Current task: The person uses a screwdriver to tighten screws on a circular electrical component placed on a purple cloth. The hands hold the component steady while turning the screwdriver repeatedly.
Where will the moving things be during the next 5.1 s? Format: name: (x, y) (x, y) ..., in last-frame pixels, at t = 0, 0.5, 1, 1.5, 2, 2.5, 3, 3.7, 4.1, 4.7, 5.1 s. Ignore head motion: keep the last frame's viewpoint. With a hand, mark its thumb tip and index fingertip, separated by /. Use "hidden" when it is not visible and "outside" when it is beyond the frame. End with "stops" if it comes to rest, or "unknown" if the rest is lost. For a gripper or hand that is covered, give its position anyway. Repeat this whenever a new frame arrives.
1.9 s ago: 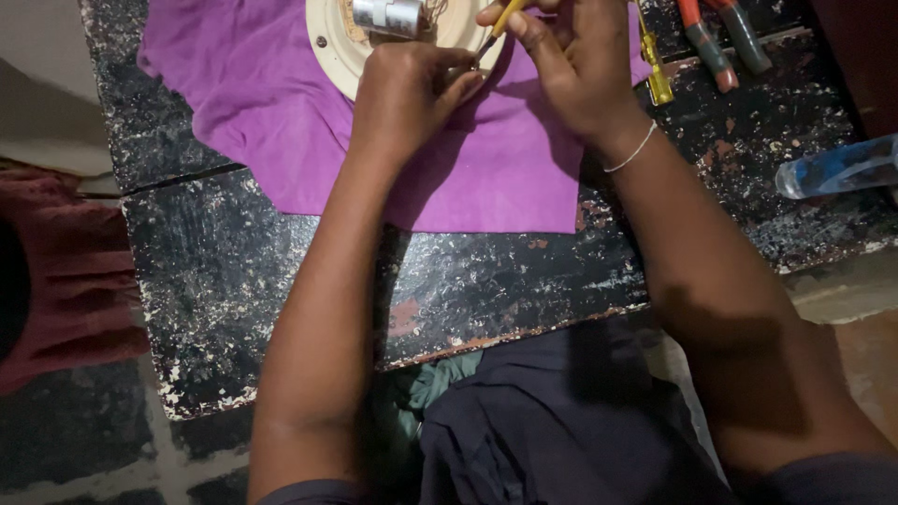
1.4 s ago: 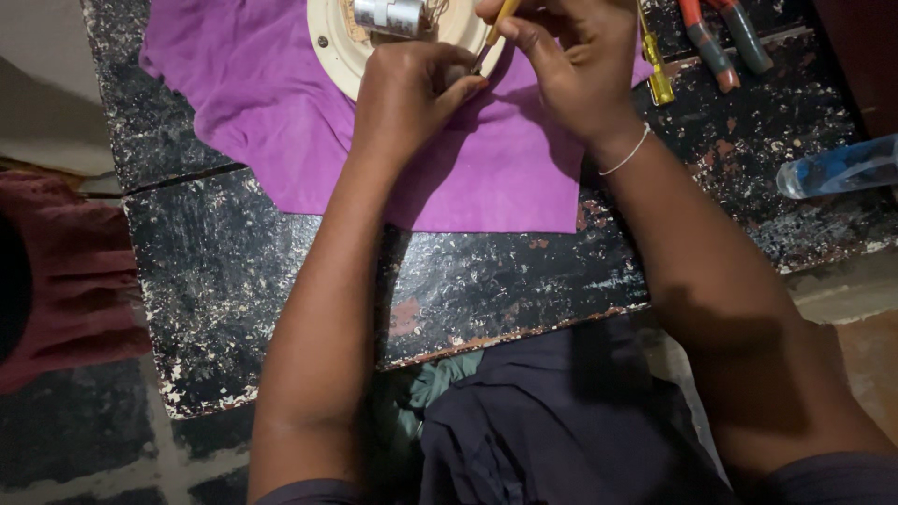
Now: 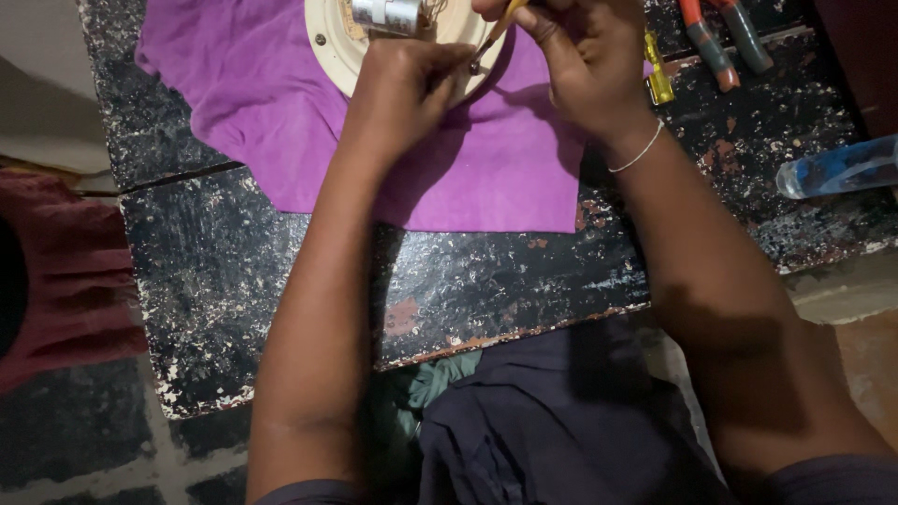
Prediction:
yellow-shaft screwdriver with green handle: (511, 11) (519, 12) (517, 12) (513, 17) (521, 13) (519, 13) (522, 11) (527, 7) (526, 6) stops
left hand: (460, 68)/(469, 44) (468, 73)/(466, 40) (477, 75)/(477, 59) (474, 80)/(468, 52) (477, 78)/(470, 56) (478, 76)/(467, 58) (479, 77)/(466, 59) (480, 78)/(467, 59) (480, 80)/(466, 63) (478, 81)/(474, 65) (480, 77)/(472, 57)
right hand: (518, 14)/(505, 4) (502, 31)/(512, 20) outside (538, 3)/outside (522, 14)/(516, 9) (516, 15)/(510, 20) (521, 11)/(512, 9) (522, 9)/(517, 1) (520, 16)/(514, 8) (511, 8)/(512, 3) (512, 10)/(498, 10)

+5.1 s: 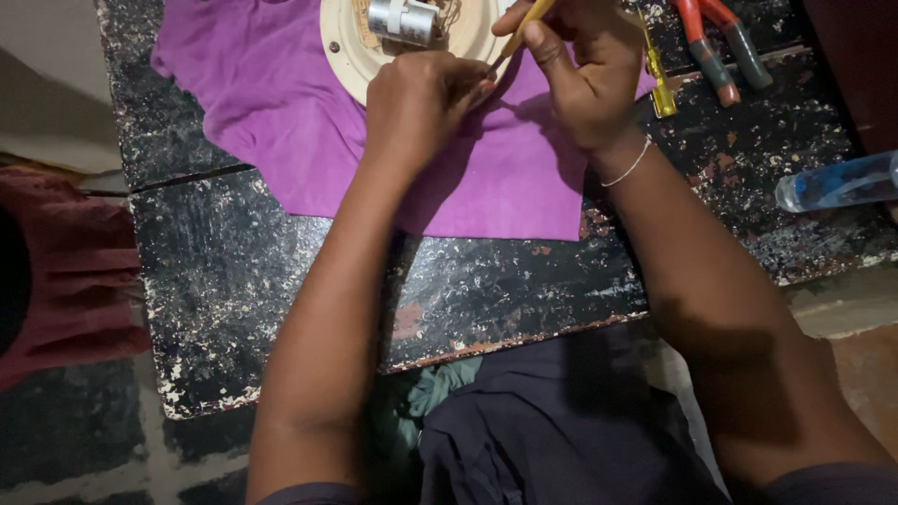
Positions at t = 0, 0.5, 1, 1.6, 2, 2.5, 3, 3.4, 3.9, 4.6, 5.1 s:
yellow-shaft screwdriver with green handle: (536, 14) (519, 19) (516, 12) (524, 16) (529, 16) (532, 17) (535, 15) (539, 15) (541, 17) (527, 16) (531, 12)
left hand: (490, 85)/(482, 66) (496, 84)/(481, 69) (491, 82)/(482, 69) (493, 87)/(487, 75) (497, 83)/(471, 86) (496, 87)/(487, 73) (496, 85)/(485, 69) (497, 96)/(483, 64) (491, 86)/(476, 75) (482, 85)/(482, 72) (473, 41)/(476, 9)
right hand: (526, 21)/(513, 21) (498, 46)/(512, 40) (500, 40)/(507, 4) (513, 33)/(503, 28) (510, 39)/(504, 23) (529, 23)/(529, 13) (524, 29)/(518, 16) (519, 23)/(515, 26) (513, 30)/(514, 30) (514, 25)/(518, 14) (522, 25)/(520, 16)

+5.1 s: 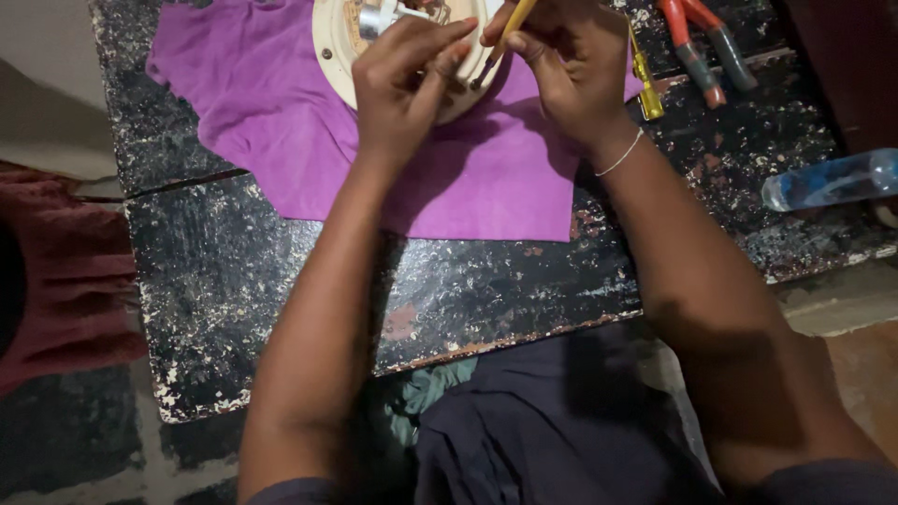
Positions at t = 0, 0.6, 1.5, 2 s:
left hand: (463, 45)/(466, 14) outside (518, 33)/(510, 12) (510, 23)/(490, 6)
right hand: (511, 30)/(509, 21) (503, 48)/(502, 2) (497, 48)/(496, 48) (481, 51)/(483, 41)

